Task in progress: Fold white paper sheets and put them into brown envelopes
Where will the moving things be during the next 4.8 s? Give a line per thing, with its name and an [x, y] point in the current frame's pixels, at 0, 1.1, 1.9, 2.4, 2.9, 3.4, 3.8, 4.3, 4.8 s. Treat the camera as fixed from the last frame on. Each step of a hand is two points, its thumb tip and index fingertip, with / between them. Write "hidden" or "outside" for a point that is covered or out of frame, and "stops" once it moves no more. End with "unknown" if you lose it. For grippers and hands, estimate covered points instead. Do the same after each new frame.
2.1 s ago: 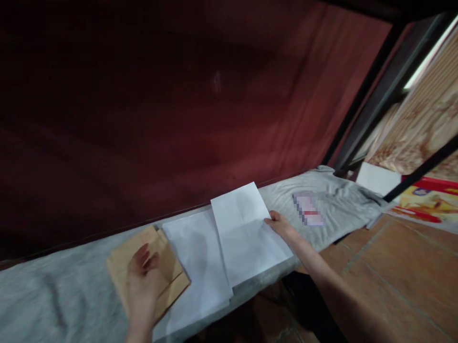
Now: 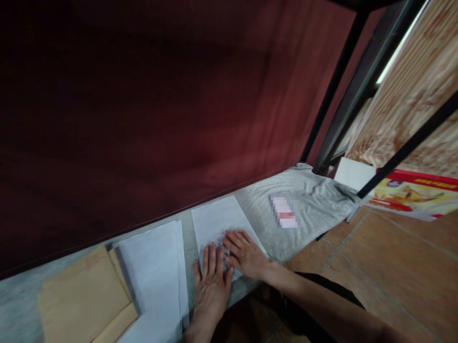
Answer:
white paper sheet: [225, 236] [217, 242] [220, 245] [218, 238] stops
left hand: [224, 267]/[220, 249] [212, 281]/[216, 275] [207, 276]/[209, 281] [197, 256]/[197, 266] [192, 257]/[193, 262] [193, 258]/[189, 260] [195, 257]/[191, 257] [197, 252]/[195, 249] [220, 249]/[210, 235]
right hand: [229, 256]/[224, 239] [256, 252]/[245, 248] [253, 247]/[252, 251] [245, 229]/[246, 235] [240, 225]/[241, 227] [239, 225]/[242, 224] [224, 235]/[221, 224] [218, 247]/[215, 232] [223, 243]/[219, 229]

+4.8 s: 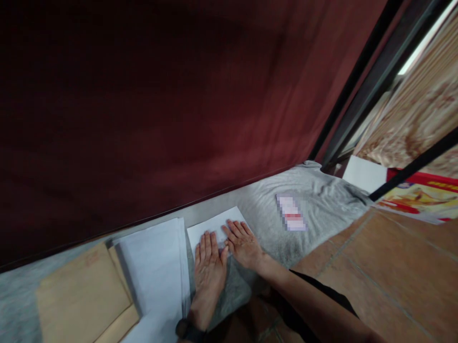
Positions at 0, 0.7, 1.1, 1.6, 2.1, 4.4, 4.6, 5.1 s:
white paper sheet: [220, 237] [219, 237] [223, 237] [225, 240] [225, 240] [226, 245] [223, 244] [226, 231]
left hand: [224, 250]/[213, 234] [221, 253]/[207, 238] [224, 249]/[216, 232] [222, 251]/[215, 235] [213, 251]/[205, 236] [208, 255]/[206, 256] [204, 252]/[203, 248] [209, 247]/[207, 238]
right hand: [226, 243]/[223, 228] [245, 226]/[245, 223] unknown

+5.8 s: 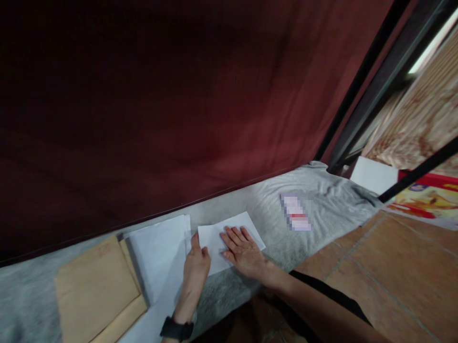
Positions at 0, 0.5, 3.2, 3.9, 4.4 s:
left hand: [202, 248]/[197, 234] [233, 243]/[222, 229] [232, 250]/[228, 232] [221, 251]/[208, 237] [221, 252]/[209, 238]

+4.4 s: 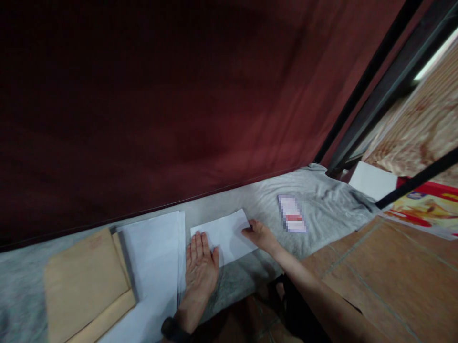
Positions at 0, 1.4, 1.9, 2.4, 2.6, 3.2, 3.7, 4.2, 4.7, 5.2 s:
white paper sheet: [223, 239] [226, 241] [225, 241] [224, 241] [225, 240] [222, 254] [225, 240] stops
left hand: [214, 250]/[203, 236] [206, 248]/[206, 251] [206, 252]/[202, 248] [207, 257]/[209, 251] [204, 253]/[204, 241] [203, 239]/[206, 234] [201, 229]/[204, 221] [233, 252]/[224, 235] [221, 243]/[221, 226] [221, 243]/[218, 226]
right hand: [247, 231]/[246, 232] [231, 254]/[227, 235] [236, 289]/[228, 251] [243, 274]/[229, 259] [239, 274]/[226, 257] [243, 230]/[243, 218] [251, 230]/[248, 232] [251, 225]/[249, 226] [224, 236]/[220, 224] [228, 243]/[227, 227]

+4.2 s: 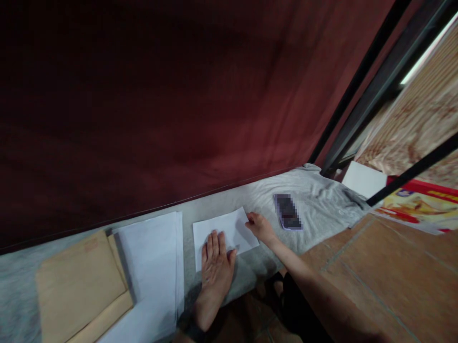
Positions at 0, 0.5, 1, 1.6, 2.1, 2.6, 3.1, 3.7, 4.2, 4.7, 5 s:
white paper sheet: [225, 237] [224, 239] [224, 237] [222, 238] [225, 235] [225, 238] [224, 238] [224, 235] [221, 236] [222, 233] [231, 210]
left hand: [231, 251]/[222, 235] [219, 243]/[219, 226] [219, 243]/[215, 226] [213, 247]/[203, 233] [220, 247]/[217, 231] [223, 250]/[211, 234] [221, 253]/[208, 237] [226, 248]/[218, 232] [210, 250]/[200, 236] [202, 237]/[195, 223] [203, 232]/[203, 226]
right hand: [248, 225]/[246, 225] [221, 236]/[217, 224] [226, 243]/[224, 226] [237, 237]/[241, 220] [227, 248]/[219, 234] [237, 244]/[234, 227] [247, 240]/[247, 224] [226, 251]/[221, 234] [237, 241]/[239, 224] [220, 269]/[220, 239] [247, 214]/[236, 211]

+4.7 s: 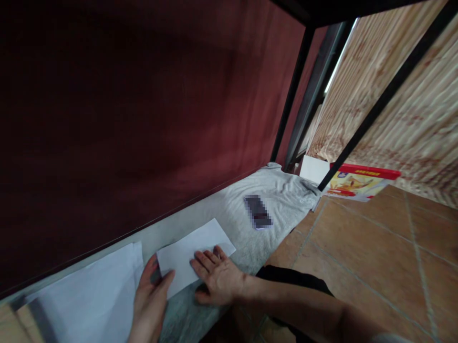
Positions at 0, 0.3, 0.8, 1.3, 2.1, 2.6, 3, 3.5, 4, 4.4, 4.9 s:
white paper sheet: [194, 254] [197, 228] [195, 262] stops
left hand: [169, 267]/[158, 252] [169, 260]/[168, 253] [177, 275]/[171, 257] unknown
right hand: [195, 297]/[191, 262] [214, 228]/[203, 227] [226, 235]/[223, 225] [196, 272]/[192, 254] [202, 270]/[195, 254] [212, 261]/[207, 244] [217, 250]/[213, 235] [198, 266]/[190, 251] [210, 254]/[208, 237] [200, 264]/[194, 247] [203, 267]/[198, 248]

